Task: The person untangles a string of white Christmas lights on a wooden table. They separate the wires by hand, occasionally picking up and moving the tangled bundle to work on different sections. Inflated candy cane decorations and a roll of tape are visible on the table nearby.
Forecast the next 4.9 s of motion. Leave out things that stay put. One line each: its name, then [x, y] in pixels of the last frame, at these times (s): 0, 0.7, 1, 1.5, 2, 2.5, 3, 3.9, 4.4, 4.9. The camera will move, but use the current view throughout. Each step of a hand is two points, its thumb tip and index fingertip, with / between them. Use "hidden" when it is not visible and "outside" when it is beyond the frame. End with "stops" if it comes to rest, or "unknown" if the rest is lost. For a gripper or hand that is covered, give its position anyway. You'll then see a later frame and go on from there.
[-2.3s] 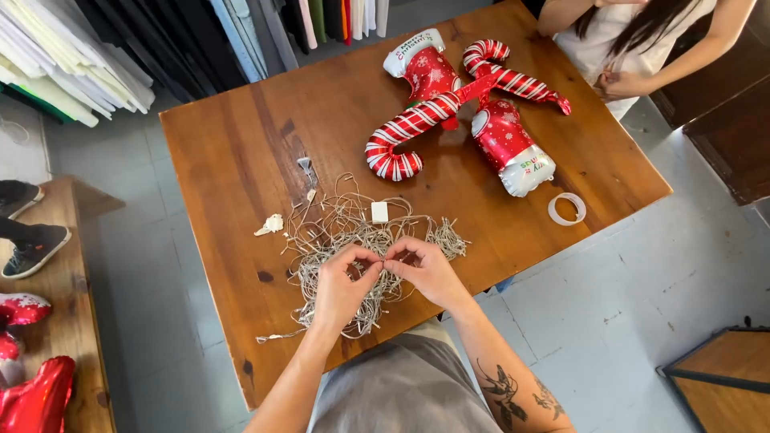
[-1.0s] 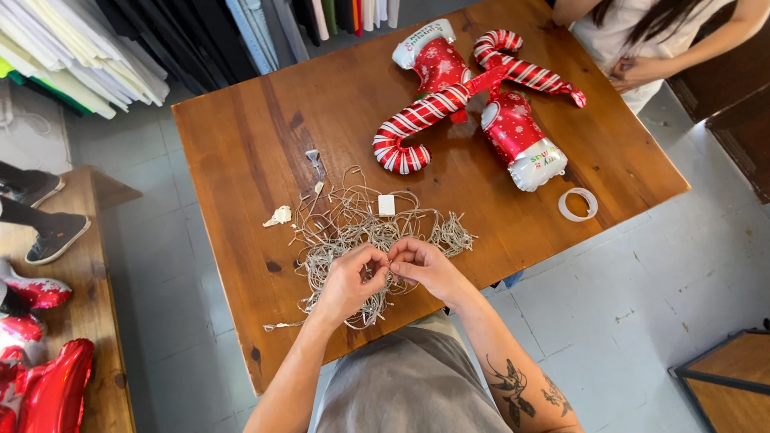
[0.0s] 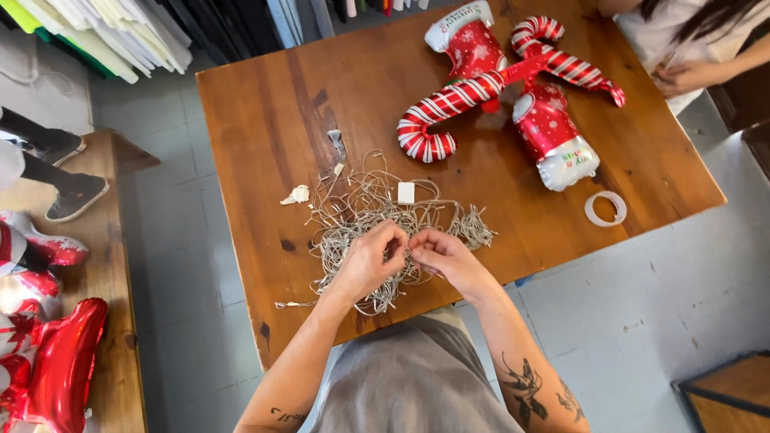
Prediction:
left hand: [403, 249]/[403, 249] [383, 233]/[382, 231] [301, 201]/[302, 198] [293, 192]/[291, 190] [302, 199]/[300, 198] [301, 201]/[300, 198] [295, 198]/[296, 191] [306, 206]/[307, 205] [299, 189]/[301, 187] [303, 195]/[301, 191]
right hand: [411, 252]/[407, 248] [408, 259]/[407, 255] [418, 264]/[417, 259] [417, 274]/[414, 269] [416, 273]/[415, 269] [414, 270]/[410, 265] [419, 272]/[414, 269] [422, 271]/[418, 267] [421, 271]/[417, 267] [413, 271]/[411, 266]

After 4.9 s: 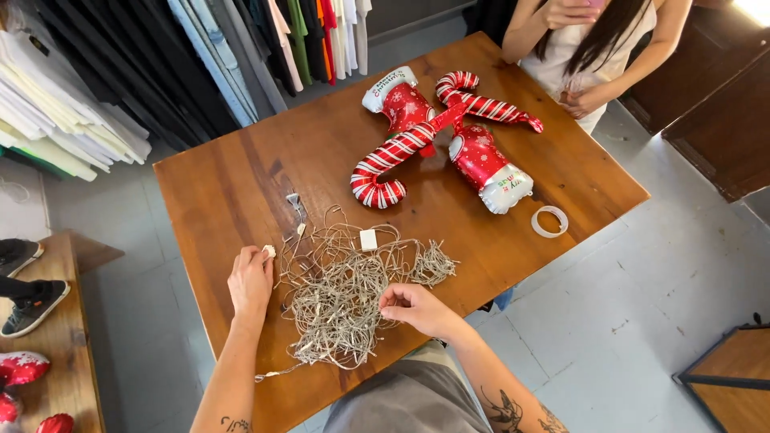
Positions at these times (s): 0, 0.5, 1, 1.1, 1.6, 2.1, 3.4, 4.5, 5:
tangled white string lights: [343, 297] [342, 297] [343, 297] [344, 297] [346, 295] [344, 290] [368, 285] [369, 279] [377, 275]
left hand: [269, 260]/[266, 256] [268, 256]/[270, 255] [266, 260]/[273, 257] [265, 259]/[272, 256] [310, 298]/[312, 290] [352, 323]/[354, 318] [330, 307]/[332, 299] [392, 291]/[384, 295] [388, 289]/[389, 287]
right hand: [381, 314]/[379, 308] [382, 315]/[380, 310] [383, 316]/[381, 311] [383, 316]/[381, 311] [388, 312]/[388, 310] [361, 319]/[361, 315] [418, 264]/[410, 253] [407, 285]/[398, 276] [416, 288]/[404, 280]

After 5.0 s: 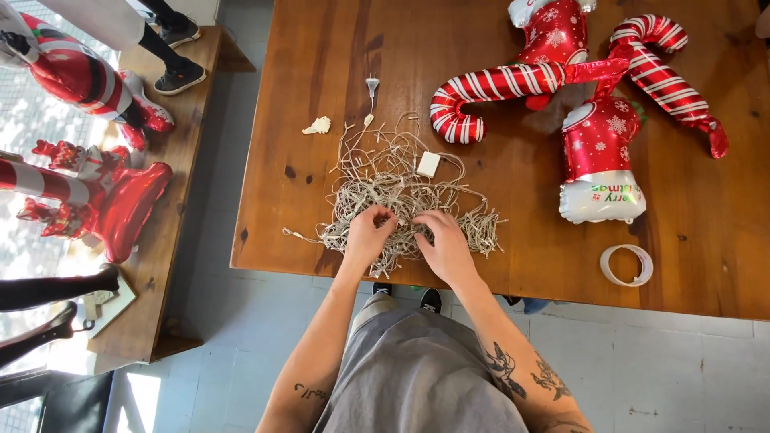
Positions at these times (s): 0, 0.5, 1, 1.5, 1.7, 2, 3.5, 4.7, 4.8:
tangled white string lights: [391, 202] [392, 206] [394, 206] [393, 207] [394, 206] [394, 205] [377, 202] [374, 205] [367, 204]
left hand: [394, 221]/[396, 220] [390, 215]/[390, 206] [397, 223]/[396, 223] [398, 229]/[395, 220] [401, 229]/[393, 227] [396, 230]/[391, 230] [418, 255]/[416, 244] [403, 251]/[401, 245] [404, 248]/[400, 243]
right hand: [418, 237]/[413, 222] [424, 230]/[419, 223] [441, 235]/[433, 225] [447, 239]/[438, 233] [446, 242]/[436, 237] [444, 246]/[434, 241] [447, 230]/[442, 222] [404, 244]/[403, 241] [405, 239]/[404, 237]

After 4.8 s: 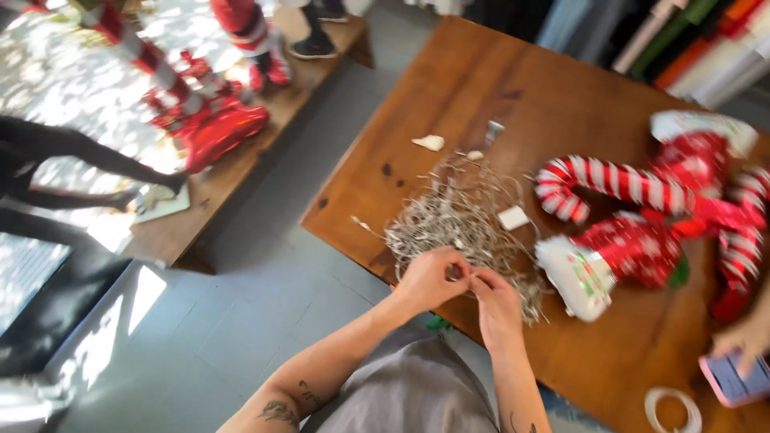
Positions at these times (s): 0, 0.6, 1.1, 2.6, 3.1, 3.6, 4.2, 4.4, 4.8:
tangled white string lights: [451, 229] [442, 227] [447, 228] [429, 231] [429, 229] [438, 222] [449, 227] [450, 226] [458, 229]
left hand: [468, 283]/[466, 278] [467, 275]/[462, 273] [469, 268]/[465, 268] [472, 260]/[479, 259] [472, 257]/[479, 258] [474, 259]/[478, 259] [484, 259]/[488, 263] [491, 264]/[494, 266] [483, 296]/[504, 282]
right hand: [469, 276]/[469, 274] [485, 269]/[487, 265] [481, 270]/[482, 262] unknown

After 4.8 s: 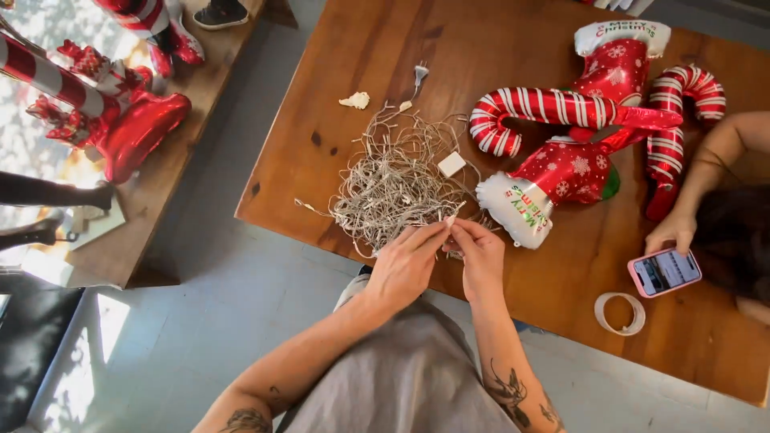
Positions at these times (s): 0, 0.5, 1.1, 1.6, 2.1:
left hand: [430, 248]/[447, 229] [442, 235]/[440, 224] [427, 221]/[430, 221] [432, 234]/[432, 229] [411, 207]/[414, 208]
right hand: [452, 225]/[448, 217] [441, 232]/[438, 231] [435, 232]/[432, 235] [433, 236]/[432, 240] [441, 230]/[438, 234]

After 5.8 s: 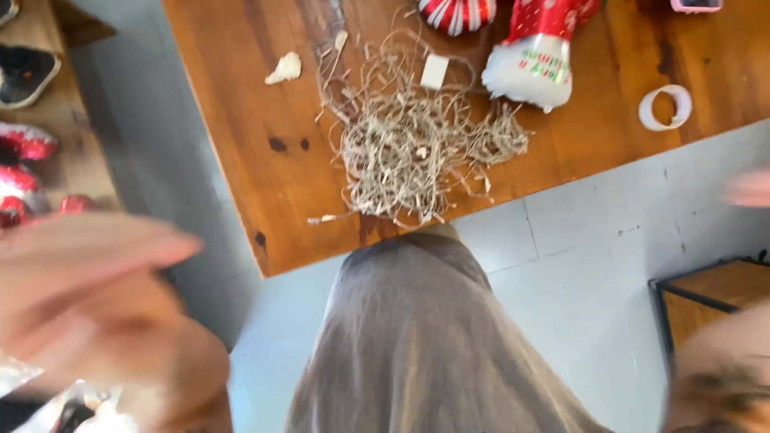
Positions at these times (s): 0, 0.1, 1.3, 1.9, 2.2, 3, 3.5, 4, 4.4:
tangled white string lights: [403, 144] [403, 144] [409, 124] [407, 126] [410, 126] [407, 125] [404, 126] [403, 125] [413, 121]
left hand: [156, 254]/[189, 229] [246, 232]/[263, 219] [442, 173]/[439, 166] [450, 181]/[447, 177] [450, 177]/[448, 174] [443, 163]/[443, 162] [440, 164]/[442, 163] [424, 168]/[423, 166] [449, 171]/[449, 163]
right hand: [706, 208]/[675, 164] [646, 199]/[629, 168] [442, 174]/[448, 162] [455, 182]/[460, 175] [460, 178]/[460, 168] [452, 166]/[451, 170] [452, 160]/[450, 164] [456, 169]/[457, 174] [468, 165]/[466, 171]

